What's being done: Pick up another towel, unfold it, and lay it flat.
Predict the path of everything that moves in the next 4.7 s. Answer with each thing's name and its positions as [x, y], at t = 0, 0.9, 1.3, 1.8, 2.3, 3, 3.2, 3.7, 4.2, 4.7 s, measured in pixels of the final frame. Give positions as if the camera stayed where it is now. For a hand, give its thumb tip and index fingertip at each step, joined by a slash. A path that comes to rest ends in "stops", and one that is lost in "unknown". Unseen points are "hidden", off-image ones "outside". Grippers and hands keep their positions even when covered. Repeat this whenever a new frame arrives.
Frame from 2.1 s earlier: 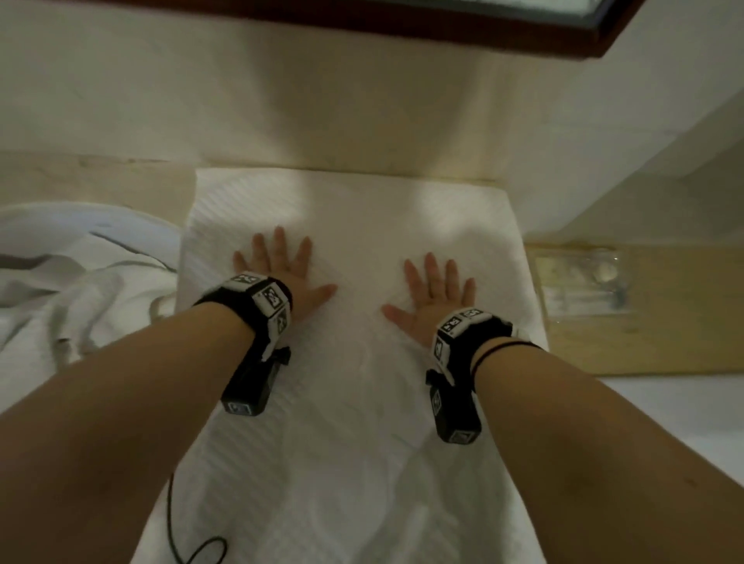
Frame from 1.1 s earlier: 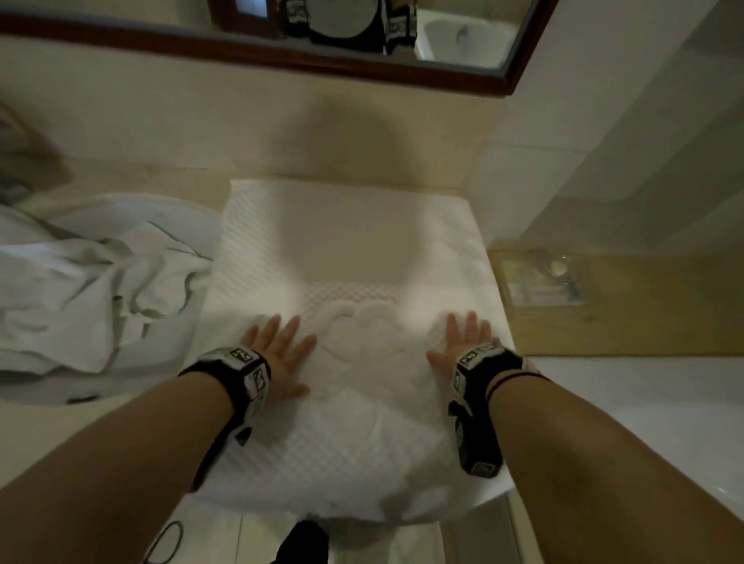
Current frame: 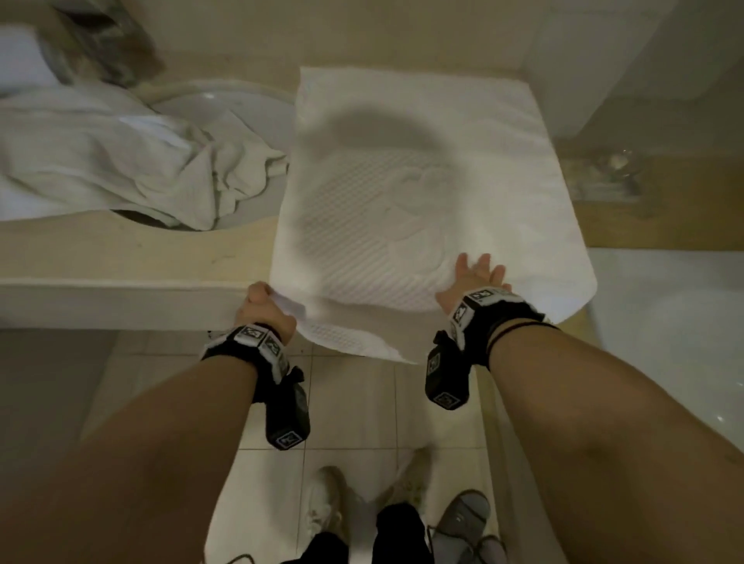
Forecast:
white textured towel: [421, 215] [419, 204] [416, 206] [416, 206] [416, 206] [424, 179] [424, 176] [424, 175] [426, 164] [410, 165]
left hand: [287, 315]/[266, 296] [269, 316]/[265, 320] [264, 250]/[260, 253] [263, 254]/[262, 258] [309, 171]/[308, 162] [360, 107]/[346, 94] [358, 105]/[345, 90] [357, 97]/[342, 84] [363, 88]/[340, 76] [357, 85]/[322, 69]
right hand: [437, 293]/[463, 255] [384, 283]/[389, 244] [399, 266]/[405, 242] [351, 304]/[359, 294] [474, 177]/[474, 180] [480, 105]/[483, 91] [479, 107]/[481, 87] [504, 100]/[519, 81] [519, 69]/[523, 64] [466, 82]/[494, 75]

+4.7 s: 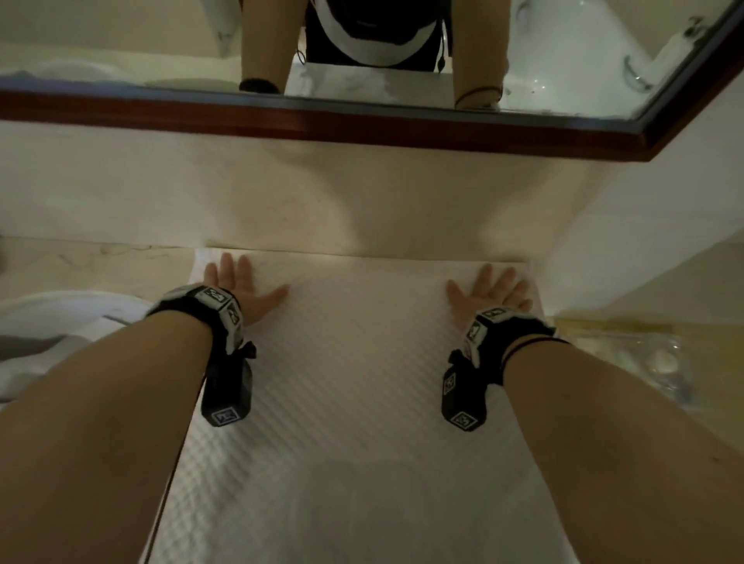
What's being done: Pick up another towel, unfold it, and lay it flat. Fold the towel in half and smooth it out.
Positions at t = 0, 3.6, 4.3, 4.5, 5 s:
white textured towel: [358, 424] outside outside outside outside
left hand: [286, 291]/[241, 258] outside/[557, 555] outside outside outside
right hand: [448, 284]/[490, 268] outside outside outside outside

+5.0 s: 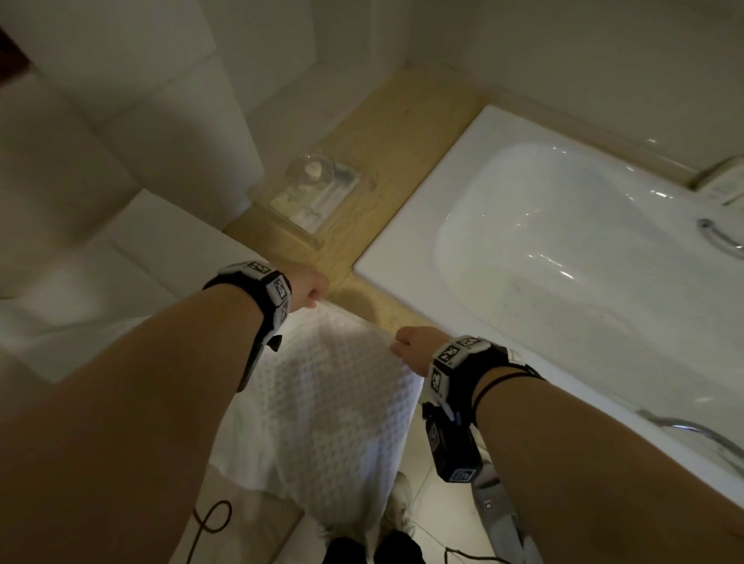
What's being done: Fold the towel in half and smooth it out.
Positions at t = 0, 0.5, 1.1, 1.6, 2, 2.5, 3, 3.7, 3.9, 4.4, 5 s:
white textured towel: [300, 372] [298, 377] [299, 384] [271, 381] [204, 382] [151, 368] [171, 356] [209, 325] [214, 326] [200, 329] [186, 351]
left hand: [309, 299]/[306, 297] [316, 305]/[317, 296] [320, 308]/[313, 306] [285, 303]/[284, 283] [26, 369]/[10, 344] [42, 340]/[13, 322] [61, 331]/outside [73, 310]/[51, 319] [81, 310]/[70, 318] [29, 314]/[12, 315] [25, 343]/[6, 361]
right hand: [390, 343]/[397, 346] [380, 356]/[390, 338] [388, 350]/[396, 355] [328, 344]/[323, 338] [194, 343]/[186, 331] [134, 329]/[151, 292] [133, 292]/[161, 276] [164, 202]/[179, 205] [182, 211]/[190, 208] [149, 223]/[172, 220] [137, 253]/[169, 238]

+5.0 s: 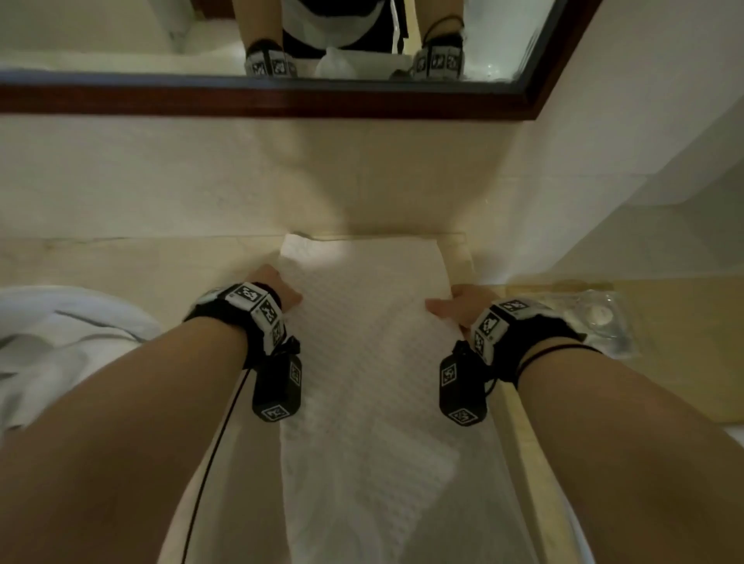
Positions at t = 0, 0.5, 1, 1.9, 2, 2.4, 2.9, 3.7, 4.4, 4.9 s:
white textured towel: [381, 407] [382, 404] [368, 383] [389, 425] [392, 431] [393, 445] [384, 438] stops
left hand: [299, 289]/[277, 285] [316, 270]/[296, 225] [371, 336]/[342, 263] [391, 373]/[364, 312] [397, 377]/[365, 310] [392, 391]/[365, 338] [377, 458]/[352, 370] [367, 402]/[345, 317] outside/[337, 474] outside/[337, 509]
right hand: [425, 296]/[449, 293] [435, 297]/[459, 288] [360, 305]/[370, 265] [452, 336]/[459, 326] [451, 362]/[469, 362] [484, 416]/[491, 412] [395, 452]/[407, 379] [381, 446]/[383, 377] [440, 516]/[448, 448] [434, 543]/[462, 477]

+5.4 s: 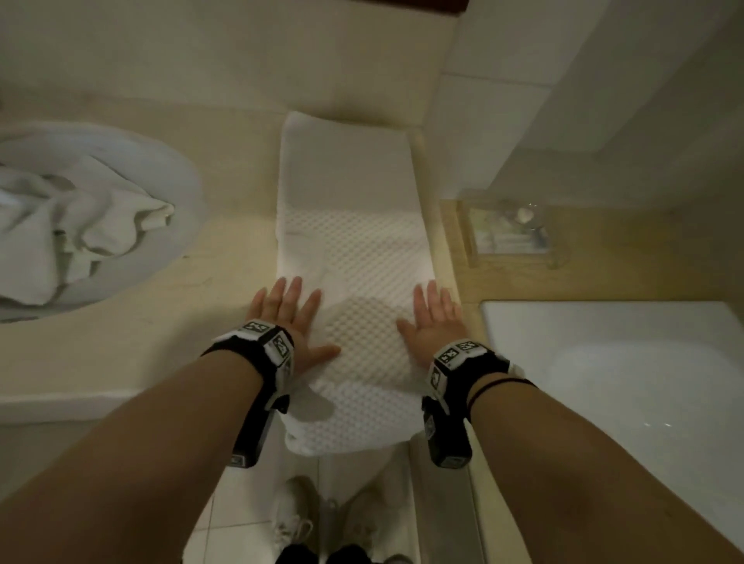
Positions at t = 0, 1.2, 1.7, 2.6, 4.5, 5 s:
white textured towel: [355, 291] [349, 284] [347, 288] [352, 289] [347, 230] [342, 241]
left hand: [338, 347]/[315, 288] [286, 145]/[295, 131] [292, 198]/[282, 191] [282, 224]/[276, 245] [288, 91]/[293, 93] [289, 137]/[276, 146]
right hand: [400, 319]/[418, 287] [417, 155]/[420, 164] [419, 217]/[417, 218] [427, 265]/[430, 272] [405, 140]/[402, 134] [381, 135]/[393, 152]

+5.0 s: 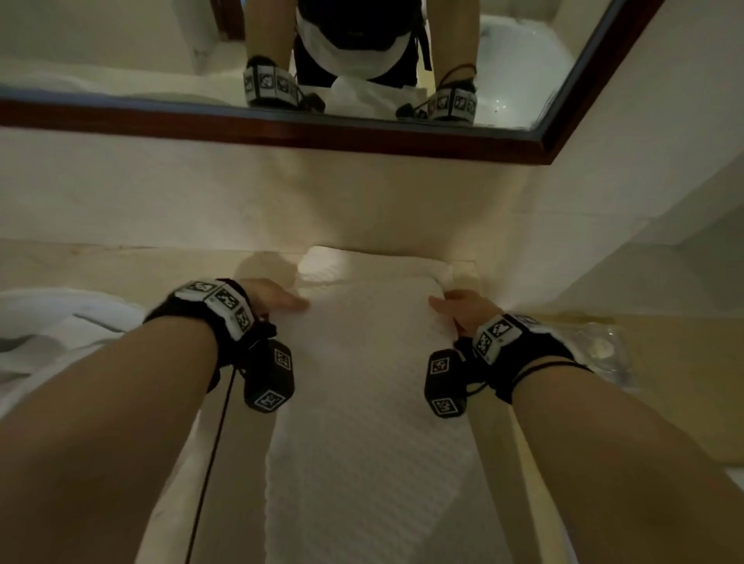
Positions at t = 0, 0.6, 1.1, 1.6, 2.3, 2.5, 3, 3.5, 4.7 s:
white textured towel: [372, 413] [368, 414] [366, 394] [366, 389] [354, 403] [357, 425] [361, 429] [361, 429] [359, 448]
left hand: [307, 307]/[292, 306] [312, 318]/[309, 279] [314, 231]/[302, 208] [327, 303]/[317, 269] [284, 256]/[262, 265] [308, 279]/[274, 230] [358, 347]/[340, 282] [368, 508]/[348, 425] outside
right hand: [426, 292]/[439, 300] [447, 323]/[439, 313] [464, 255]/[451, 272] [419, 323]/[444, 292] [404, 377]/[416, 332] [395, 366]/[404, 312] [405, 386]/[415, 332] [411, 550]/[405, 471] outside

